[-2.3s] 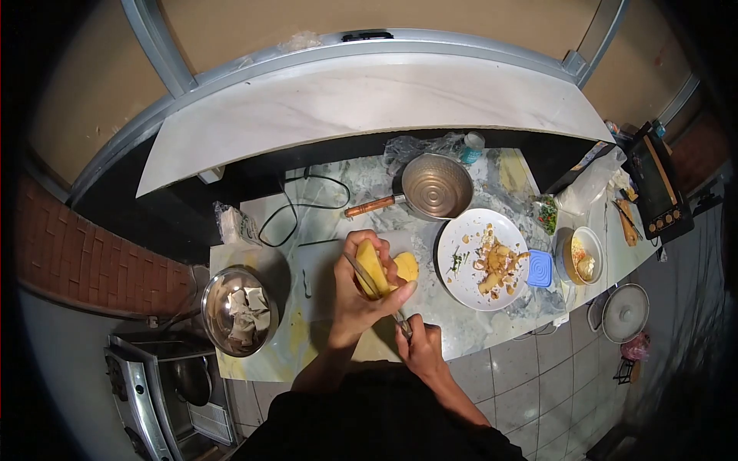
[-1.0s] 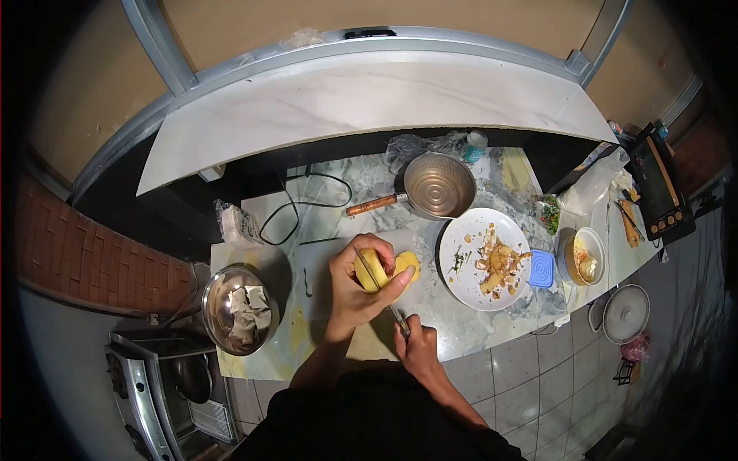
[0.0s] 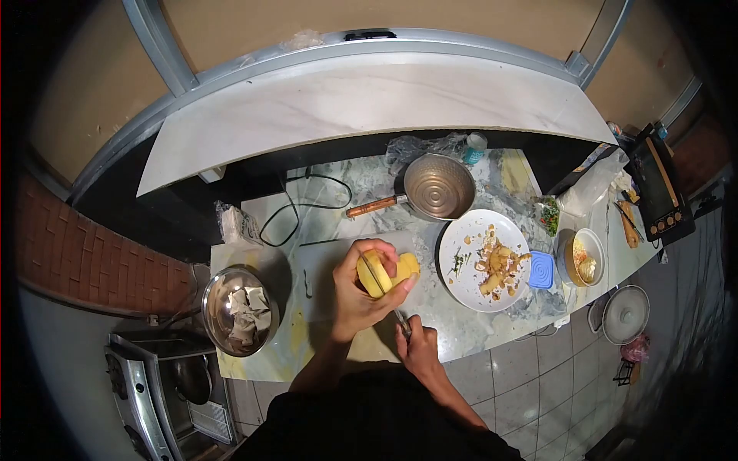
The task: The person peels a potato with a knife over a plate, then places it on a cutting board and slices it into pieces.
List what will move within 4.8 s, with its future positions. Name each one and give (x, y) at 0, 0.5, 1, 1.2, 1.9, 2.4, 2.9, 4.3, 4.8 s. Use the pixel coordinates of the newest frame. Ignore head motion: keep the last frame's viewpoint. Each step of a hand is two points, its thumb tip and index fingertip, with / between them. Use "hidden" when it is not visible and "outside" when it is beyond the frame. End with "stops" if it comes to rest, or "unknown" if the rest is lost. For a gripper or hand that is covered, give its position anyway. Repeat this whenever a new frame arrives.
kitchen knife: (384, 293) (384, 292) (381, 304) (380, 302) (384, 304) (392, 308) (395, 311) (394, 304) (404, 310)
peeled potato piece: (374, 274) (373, 273) (366, 283) (366, 281) (372, 283) (369, 275) (367, 275) (364, 261) (381, 277)
left hand: (410, 277)/(392, 250) (413, 283)/(386, 262) (394, 324)/(371, 269) (402, 321)/(379, 267) (403, 289)/(387, 272) (398, 286)/(380, 252) (400, 286)/(382, 265) (388, 256)/(377, 246) (393, 298)/(382, 263)
right hand: (396, 327)/(406, 328) (396, 326)/(406, 326) (386, 334)/(396, 331) (387, 333)/(398, 331) (398, 329)/(407, 330) (400, 329)/(409, 330) (402, 330)/(410, 330) (409, 337)/(417, 335) (418, 346)/(424, 337)

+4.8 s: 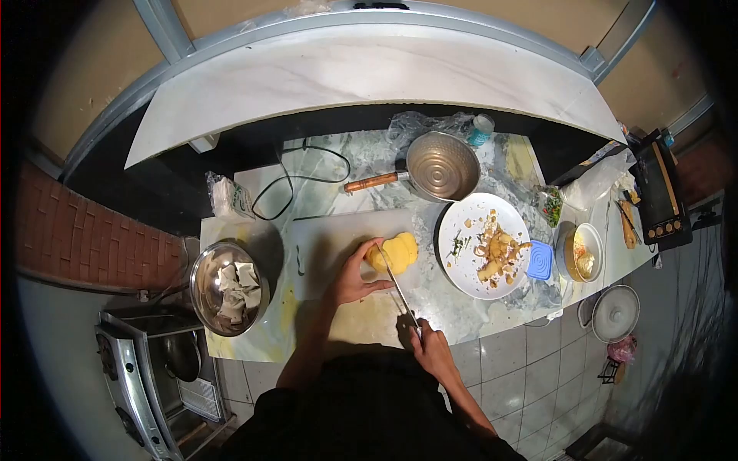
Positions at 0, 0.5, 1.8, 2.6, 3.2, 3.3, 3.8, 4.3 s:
kitchen knife: (400, 293) (397, 293) (388, 266) (388, 274) (386, 277) (384, 276) (379, 275) (381, 271)
left hand: (390, 280)/(380, 242) (381, 273)/(374, 245) (381, 273)/(375, 244) (402, 217)/(409, 210) (386, 208)/(395, 203) (385, 208)/(395, 203) (385, 209)/(395, 203) (386, 202)/(393, 199)
right hand: (413, 331)/(419, 322) (412, 330)/(417, 318) (397, 296)/(403, 296) (399, 297)/(405, 296) (397, 299)/(402, 294) (396, 298)/(400, 293) stops

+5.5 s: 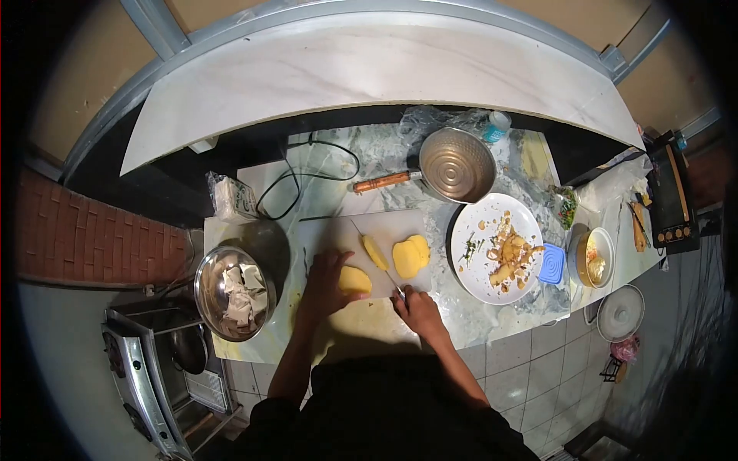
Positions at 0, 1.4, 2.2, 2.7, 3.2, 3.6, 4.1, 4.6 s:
kitchen knife: (383, 266) (382, 274) (383, 265) (389, 259) (395, 261) (401, 272) (402, 279) (392, 287)
peeled potato piece: (353, 280) (368, 273) (372, 261) (371, 264) (373, 273) (380, 281) (384, 289) (378, 297)
oval potato slice: (375, 252) (396, 247) stops
left hand: (364, 291)/(351, 254) (367, 284)/(360, 255) (372, 265)/(364, 243) (369, 267)/(364, 255) (361, 276)/(368, 256) (370, 291)/(375, 259) (375, 300)/(380, 265) (373, 312)/(375, 275)
right hand: (397, 296)/(404, 291) (389, 302)/(396, 303) (389, 299)/(397, 296) (393, 293)/(399, 283) (397, 304)/(398, 307) (407, 320)/(411, 324) (409, 331)/(417, 331) (406, 336)/(416, 335)

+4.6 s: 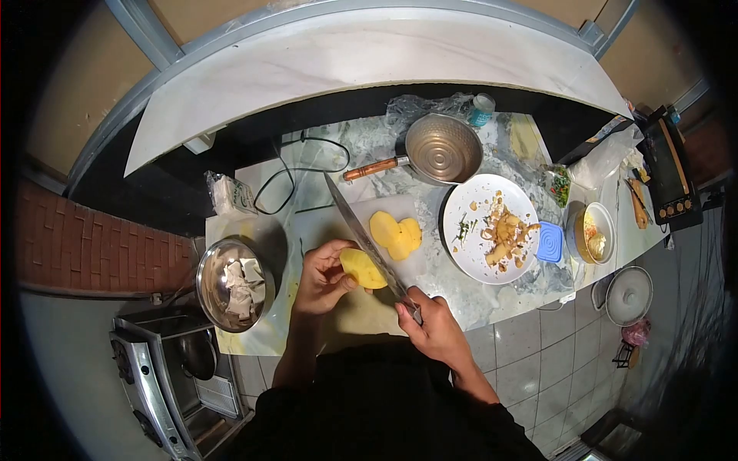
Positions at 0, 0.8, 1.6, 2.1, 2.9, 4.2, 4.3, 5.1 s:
kitchen knife: (378, 260) (370, 285) (382, 273) (392, 263) (395, 257) (410, 250) (411, 249) (400, 260)
peeled potato piece: (363, 269) (362, 275) (372, 261) (377, 251) (381, 245) (391, 238) (393, 235) (369, 238)
left hand: (359, 283)/(360, 249) (353, 294)/(355, 256) (352, 264)/(362, 236) (362, 259)/(382, 217) (364, 253)/(387, 208) (376, 244)/(389, 205) (372, 251)/(394, 215) (367, 256)/(372, 229)
right hand: (396, 309)/(406, 309) (392, 324)/(401, 317) (399, 314)/(412, 308) (402, 306)/(415, 310) (403, 303)/(416, 310) (406, 306)/(415, 311) (406, 304)/(416, 310) (408, 314)/(420, 319)

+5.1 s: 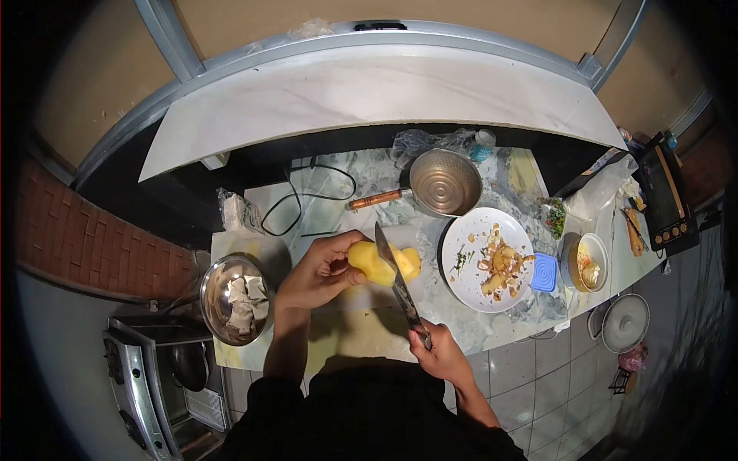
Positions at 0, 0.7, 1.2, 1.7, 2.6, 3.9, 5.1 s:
kitchen knife: (400, 286) (400, 287) (399, 283) (400, 285) (400, 282) (392, 305) (386, 294)
peeled potato piece: (375, 263) (373, 259) (376, 250) (378, 251) (377, 246) (370, 269) (367, 269)
left hand: (372, 279)/(377, 255) (353, 261)/(370, 247) (346, 246)/(379, 224) (350, 244)/(378, 212) (363, 252)/(368, 196) (370, 274)/(365, 251) (364, 268)/(360, 255)
right hand: (406, 336)/(417, 341) (407, 334)/(418, 337) (409, 328)/(420, 328) (410, 329)/(422, 333) (409, 328)/(420, 335) (406, 334)/(414, 335) (396, 314)/(400, 313)

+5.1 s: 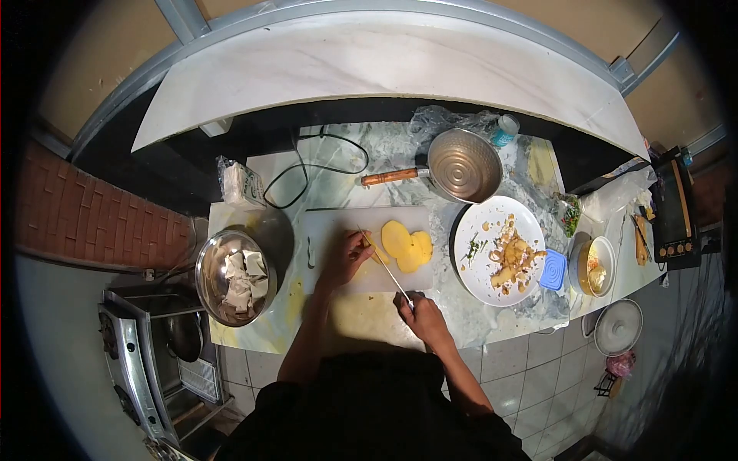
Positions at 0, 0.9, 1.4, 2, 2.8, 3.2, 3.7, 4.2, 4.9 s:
kitchen knife: (393, 279) (391, 276) (391, 273) (392, 273) (390, 273) (397, 269) (397, 273) (400, 274) (397, 258)
peeled potato piece: (375, 250) (374, 251) (376, 250) (376, 247) (376, 250) (380, 246) (381, 244) (397, 257) (405, 274)
left hand: (372, 250)/(369, 235) (365, 198)/(363, 186) (401, 203)/(408, 187) (381, 195)/(394, 176) (392, 204)/(396, 190) (363, 214)/(365, 212) (364, 212)/(376, 230) (361, 234)/(387, 237) (367, 255)/(397, 251)
right hand: (403, 301)/(406, 299) (399, 298)/(403, 298) (400, 296)/(404, 299) (400, 296)/(407, 298) (400, 299)/(402, 298) (409, 295)/(411, 302) (406, 303)/(412, 325) (402, 305)/(399, 312) (399, 295)/(399, 311)

